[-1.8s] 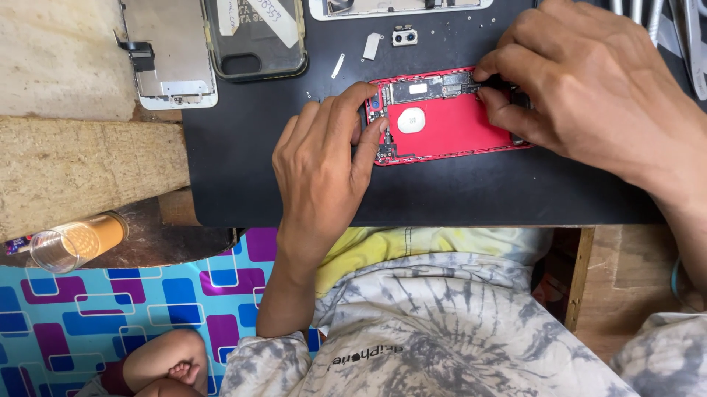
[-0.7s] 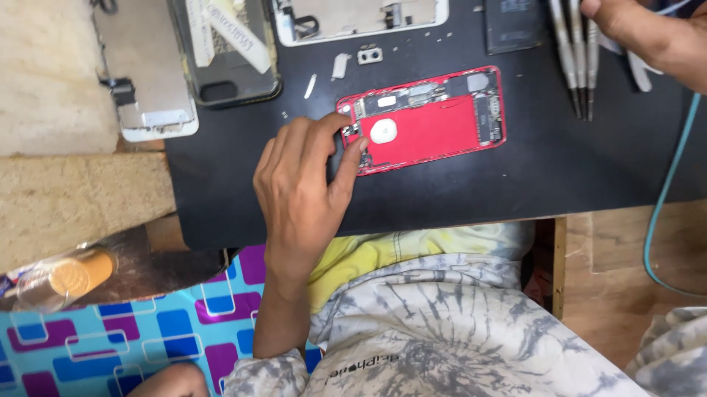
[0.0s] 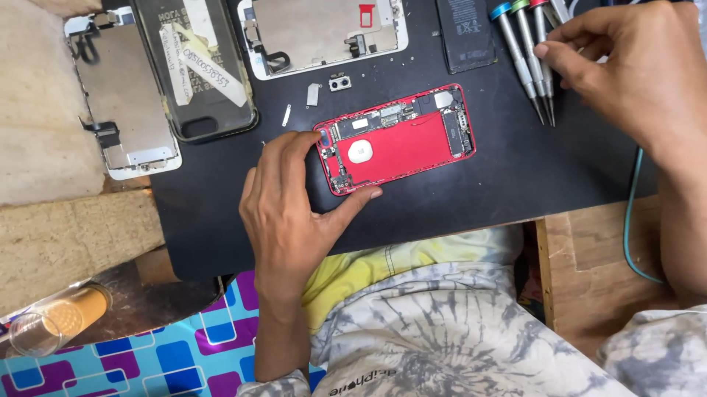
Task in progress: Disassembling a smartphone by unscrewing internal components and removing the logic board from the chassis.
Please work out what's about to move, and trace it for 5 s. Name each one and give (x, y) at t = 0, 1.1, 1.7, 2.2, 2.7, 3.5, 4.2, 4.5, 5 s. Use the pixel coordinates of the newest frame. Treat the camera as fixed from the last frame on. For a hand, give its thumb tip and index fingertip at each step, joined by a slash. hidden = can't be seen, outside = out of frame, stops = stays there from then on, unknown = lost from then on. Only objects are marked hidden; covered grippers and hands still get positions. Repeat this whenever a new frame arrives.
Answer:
red-capped precision screwdriver: (544, 57) (491, 50) (428, 70) (421, 80) (412, 94) (405, 100) (406, 97) (418, 76) (409, 87)
right hand: (552, 48)/(560, 41) (483, 59)/(504, 2) (433, 85)/(492, 39) (431, 86)/(487, 45) (429, 105)/(472, 57) (417, 118)/(473, 57) (416, 115)/(470, 49) (435, 82)/(499, 12) (427, 101)/(484, 31)

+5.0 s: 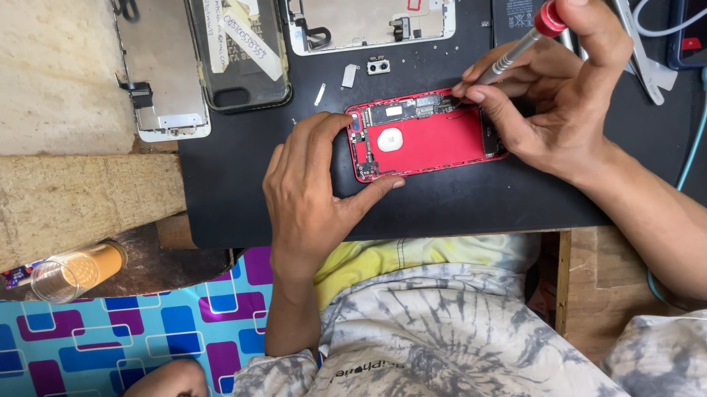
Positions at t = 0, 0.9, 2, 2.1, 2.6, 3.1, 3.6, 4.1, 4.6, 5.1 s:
red-capped precision screwdriver: (508, 58) (505, 62) (504, 52) (501, 47) (494, 54) (495, 50) (498, 55) (504, 48) (535, 21) (517, 57)
right hand: (474, 90)/(562, 14) (476, 92)/(560, 21) (470, 77)/(553, 14) (472, 76)/(552, 4) (464, 76)/(535, 17) (485, 68)/(541, 2) (465, 73)/(548, 18) (472, 76)/(552, 2) (491, 38)/(535, 14) (479, 66)/(496, 50)

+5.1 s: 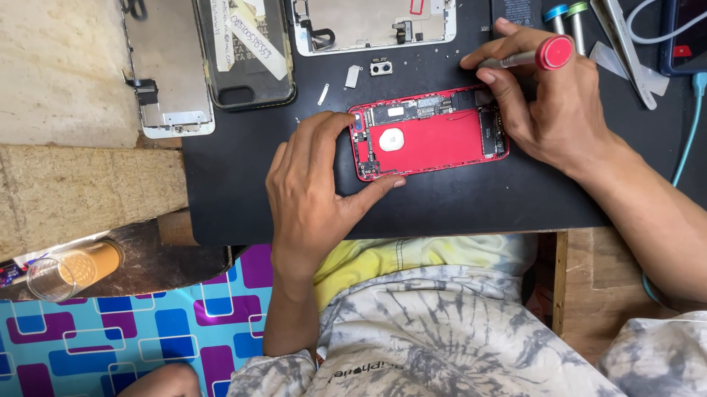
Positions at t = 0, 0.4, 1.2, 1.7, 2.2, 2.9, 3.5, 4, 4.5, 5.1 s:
red-capped precision screwdriver: (519, 60) (551, 33) (508, 74) (532, 55) (511, 49) (553, 23) (571, 47) (568, 50) (564, 49) (570, 46)
right hand: (481, 68)/(499, 52) (506, 49)/(535, 21) (471, 99)/(566, 29) (489, 72)/(600, 11) (481, 63)/(561, 14) (547, 22)/outside (537, 58)/(640, 4) (515, 65)/(632, 9) (535, 66)/(632, 8) (528, 66)/(642, 5)

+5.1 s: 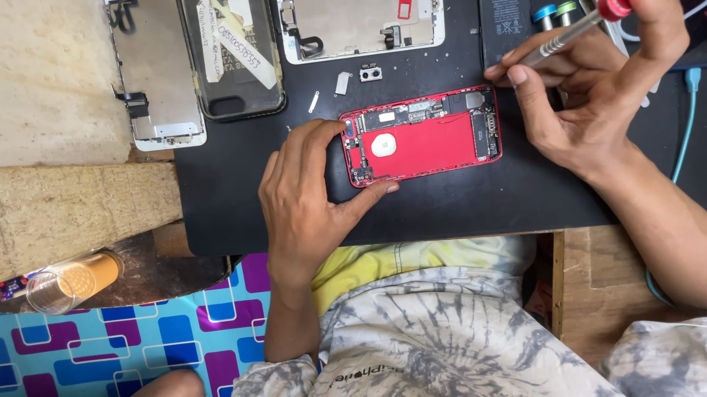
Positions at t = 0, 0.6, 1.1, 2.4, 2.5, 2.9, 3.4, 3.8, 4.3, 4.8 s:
red-capped precision screwdriver: (556, 44) (562, 42) (554, 43) (497, 37) (494, 42) (517, 34) (569, 49) (554, 70) (548, 77) (542, 77)
right hand: (516, 65)/(623, 2) (526, 55)/outside (516, 64)/(617, 3) (476, 56)/outside (475, 60)/(524, 13) (491, 48)/outside (532, 61)/(645, 3) (520, 85)/(619, 35) (502, 98)/(608, 45) (525, 91)/(607, 41)

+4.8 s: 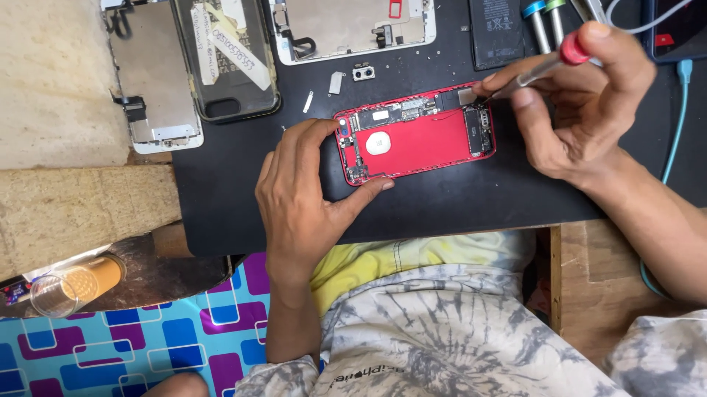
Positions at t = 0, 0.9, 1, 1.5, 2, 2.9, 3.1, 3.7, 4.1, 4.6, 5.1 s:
red-capped precision screwdriver: (534, 74) (543, 68) (543, 68) (557, 48) (549, 59) (526, 116) (522, 118) (485, 199) (505, 187) (529, 85) (535, 147)
right hand: (518, 88)/(596, 37) (516, 83)/(606, 30) (492, 102)/(605, 30) (519, 69)/(630, 3) (512, 76)/(617, 13) (479, 122)/(518, 106) (477, 123)/(516, 106) (472, 172)/(473, 172) (479, 158)/(501, 177) (484, 93)/(528, 71) (481, 137)/(518, 148)

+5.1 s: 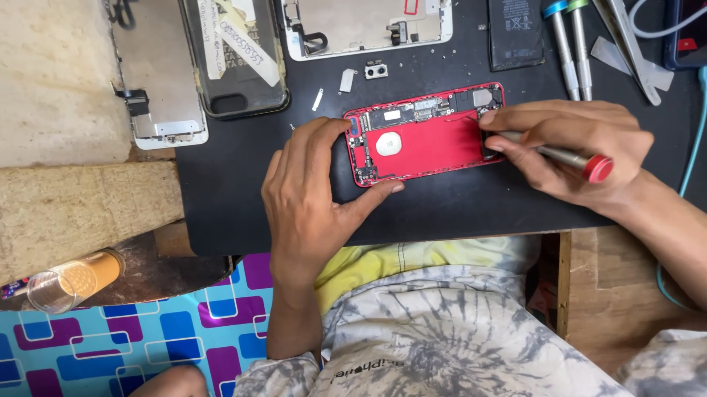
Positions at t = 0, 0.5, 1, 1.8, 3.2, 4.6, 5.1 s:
red-capped precision screwdriver: (547, 151) (507, 190) (503, 189) (508, 188) (575, 71) (571, 73) (585, 44)
left hand: (403, 179)/(346, 125) (404, 180)/(348, 124) (405, 182)/(351, 117) (404, 187)/(347, 108) (452, 144)/(438, 96) stops
right hand: (492, 139)/(529, 151) (485, 164)/(493, 174) (481, 159)/(488, 171) (482, 166)/(493, 172) (536, 82)/(659, 25) (521, 95)/(646, 28) (536, 68)/outside

